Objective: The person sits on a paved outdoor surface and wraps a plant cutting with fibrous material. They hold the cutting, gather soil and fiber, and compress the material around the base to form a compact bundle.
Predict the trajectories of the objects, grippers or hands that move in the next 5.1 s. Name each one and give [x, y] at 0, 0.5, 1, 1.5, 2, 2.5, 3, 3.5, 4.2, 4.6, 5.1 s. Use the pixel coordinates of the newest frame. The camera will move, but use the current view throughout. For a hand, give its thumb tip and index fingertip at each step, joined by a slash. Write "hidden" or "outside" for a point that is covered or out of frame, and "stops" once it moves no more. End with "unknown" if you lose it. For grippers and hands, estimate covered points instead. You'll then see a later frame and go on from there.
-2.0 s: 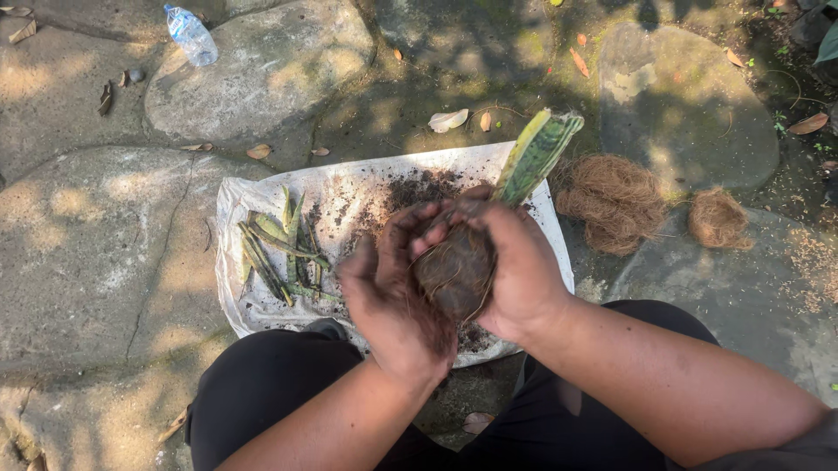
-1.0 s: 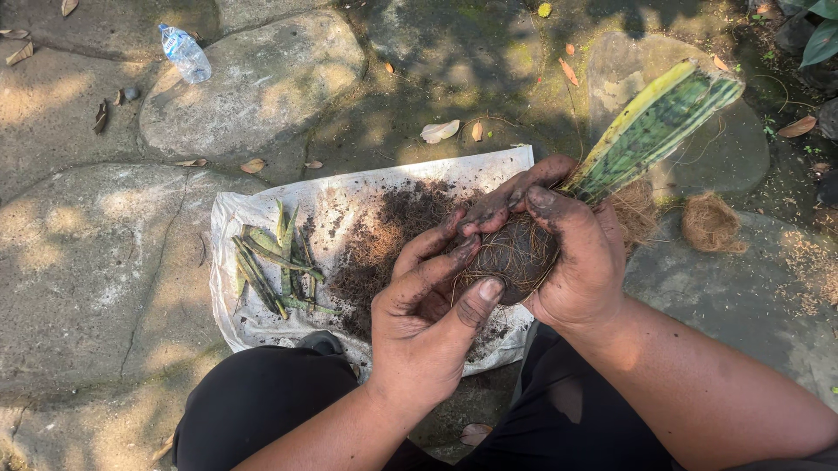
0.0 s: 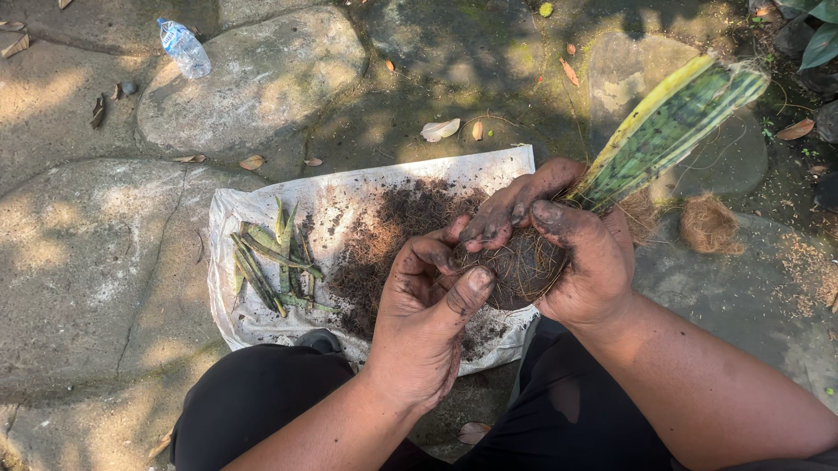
snake plant cutting with soil root ball: [553, 233] [559, 234] [567, 243] [556, 247] [510, 240] [512, 250] [497, 257] [447, 228] [470, 215] [405, 227] [453, 253]
left hand: [476, 280]/[449, 267] [470, 280]/[446, 265] [464, 268]/[455, 256] [451, 248]/[477, 221] [419, 250]/[461, 223] [427, 243]/[446, 215] [432, 228]/[476, 224] [398, 215]/[440, 212] [385, 225]/[406, 184] [374, 222]/[426, 216] [407, 241]/[455, 236]
right hand: [544, 210]/[525, 223] [539, 229]/[521, 239] [536, 251]/[522, 254] [540, 231]/[518, 248] [473, 229]/[463, 208] [483, 229]/[473, 198] [466, 235]/[450, 198] [452, 213]/[435, 188] [449, 222]/[444, 215] [454, 274]/[443, 189] [497, 199]/[459, 187]

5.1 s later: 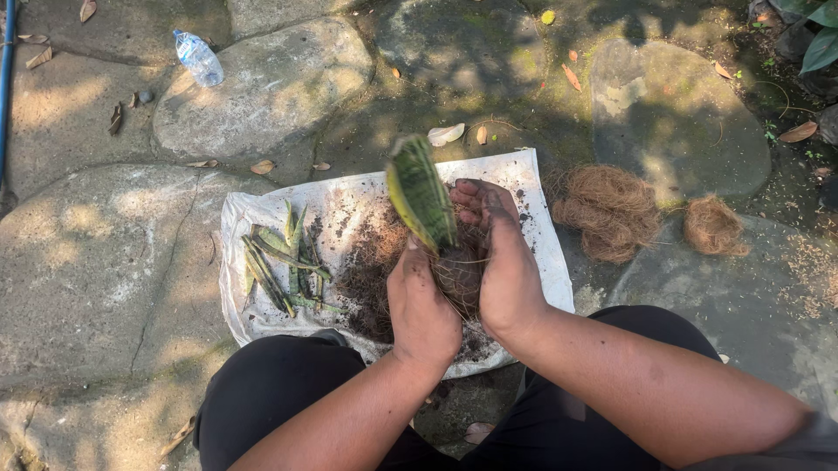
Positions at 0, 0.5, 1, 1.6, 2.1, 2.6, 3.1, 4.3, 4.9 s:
snake plant cutting with soil root ball: [449, 249] [478, 254] [458, 238] [525, 170] [495, 193] [475, 212] stops
large clump of brown coconut fiber: [606, 211] [606, 211] [606, 211] [606, 211] [606, 211] [606, 211] [682, 116] [615, 197] [583, 224]
loose tuft of brown coconut fiber: hidden hidden hidden hidden hidden hidden hidden [521, 262] [476, 283]
left hand: [409, 241]/[457, 237] [444, 259]/[473, 252] [399, 245]/[396, 176] [331, 235]/[375, 205] [358, 203]/[399, 205] [412, 221]/[439, 231] [494, 242]/[503, 258] [521, 252]/[527, 260] [478, 290]/[484, 295]
right hand: [498, 200]/[461, 188] [493, 214]/[457, 197] [449, 251]/[419, 220] [513, 164]/[504, 160] [482, 225]/[498, 219] [496, 230]/[495, 223] [618, 215]/[623, 179] [571, 256]/[586, 221] [563, 260]/[572, 239]

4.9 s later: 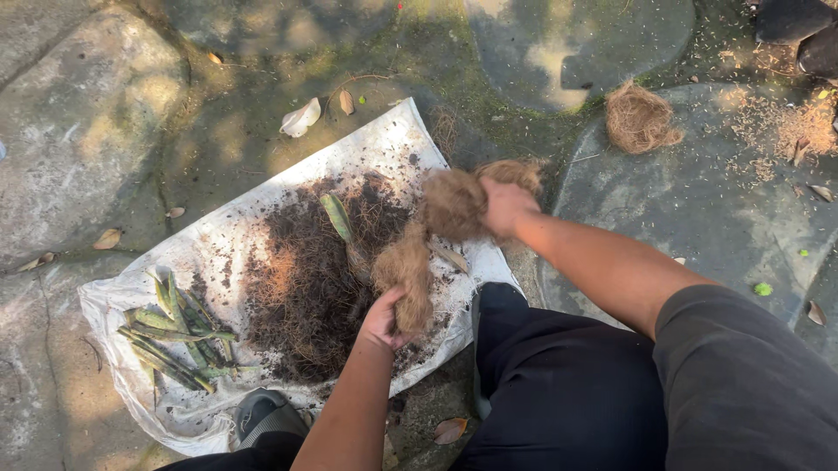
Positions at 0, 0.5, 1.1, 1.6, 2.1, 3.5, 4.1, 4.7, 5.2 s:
large clump of brown coconut fiber: [471, 199] [486, 144] [504, 173] stops
loose tuft of brown coconut fiber: [403, 275] [382, 227] [350, 239] [301, 341] [302, 345] [333, 319] [331, 317] [337, 322] [343, 322]
left hand: [406, 284]/[418, 281] [372, 249]/[380, 228] [326, 253]/[308, 214] [305, 346]/[293, 294] [316, 362]/[310, 326] [336, 368]/[289, 306] [308, 352]/[283, 298] [305, 345]/[284, 302] [298, 336]/[313, 318]
right hand: [481, 218]/[484, 191] [498, 133]/[527, 91] [388, 214]/[386, 197] [357, 334]/[336, 322] [347, 317]/[346, 304] [345, 314]/[338, 289] [349, 326]/[355, 277] [340, 345]/[330, 297] [335, 329]/[349, 293]

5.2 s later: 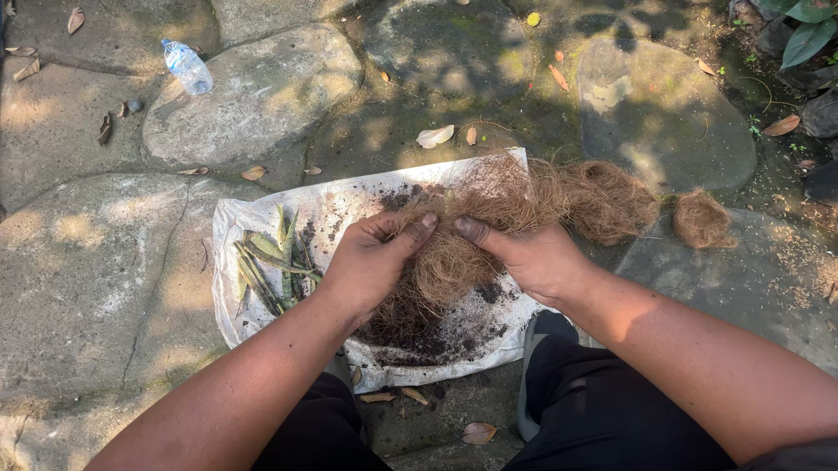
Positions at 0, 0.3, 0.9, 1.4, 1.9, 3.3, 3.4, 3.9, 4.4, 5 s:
loose tuft of brown coconut fiber: [465, 233] [464, 233] [471, 243] [473, 245] [473, 245] [469, 230] [469, 233] [447, 253] [419, 278] [424, 267]
left hand: [429, 224]/[438, 223] [407, 211]/[421, 206] [437, 240]/[433, 230] [435, 224]/[438, 221] [429, 219]/[432, 218] [440, 241]/[422, 204] [434, 237]/[428, 205] [430, 254]/[413, 212] [378, 199]/[445, 218] [394, 199]/[448, 210]
right hand: [465, 228]/[470, 220] [466, 234]/[462, 211] [462, 241]/[466, 223] [468, 245]/[462, 222] [471, 246]/[465, 226] [477, 220]/[469, 198] [484, 211]/[496, 228] [478, 334]/[424, 232] [463, 292]/[417, 254] [467, 276]/[423, 252]

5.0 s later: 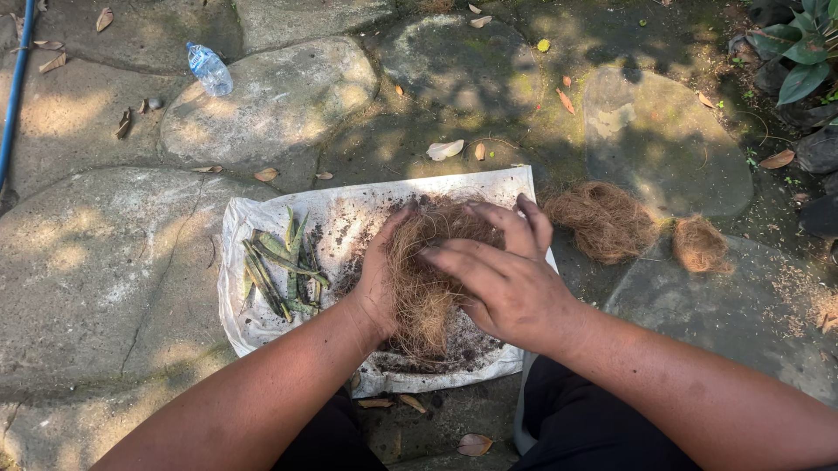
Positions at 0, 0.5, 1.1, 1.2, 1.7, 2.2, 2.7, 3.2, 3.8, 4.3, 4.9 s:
left hand: [405, 206]/[456, 219] [388, 201]/[440, 204] [411, 232]/[447, 219] [413, 234]/[445, 211] [423, 231]/[453, 220] [405, 217]/[441, 204] [422, 226]/[456, 234] [409, 218]/[449, 228] [432, 218]/[486, 225] [432, 227]/[469, 235] [438, 237]/[477, 250]
right hand: [474, 282]/[433, 256] [468, 298]/[442, 269] [432, 304]/[437, 250] [437, 307]/[440, 251] [452, 306]/[450, 238] [454, 273]/[457, 249] [453, 313]/[442, 256] [479, 304]/[471, 260] [483, 300]/[468, 259] [477, 304]/[472, 265] [452, 332]/[431, 299]

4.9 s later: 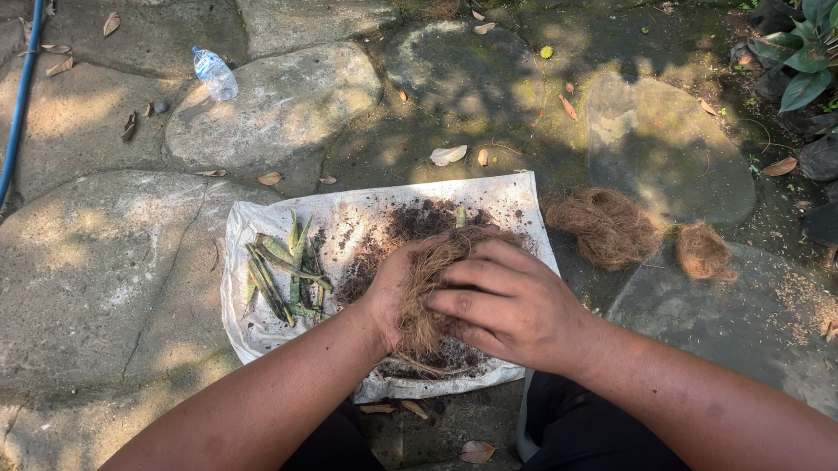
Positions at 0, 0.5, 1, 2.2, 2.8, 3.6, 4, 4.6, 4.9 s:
loose tuft of brown coconut fiber: [432, 281] [432, 275] [434, 282] [437, 283] [438, 270] [443, 252] [442, 252] [441, 259] [446, 259]
left hand: [438, 240]/[477, 253] [422, 232]/[461, 241] [439, 245]/[472, 252] [432, 235]/[463, 241] [430, 229]/[459, 224] [405, 220]/[433, 199] [391, 233]/[427, 195] [378, 249]/[422, 196] [401, 268]/[430, 200]
right hand: [451, 334]/[431, 301] [460, 323]/[426, 293] [456, 306]/[451, 271] [449, 317]/[441, 293] [464, 323]/[441, 300] [451, 333]/[445, 277] [436, 326]/[427, 302] [441, 305]/[435, 277] [444, 293]/[448, 266]

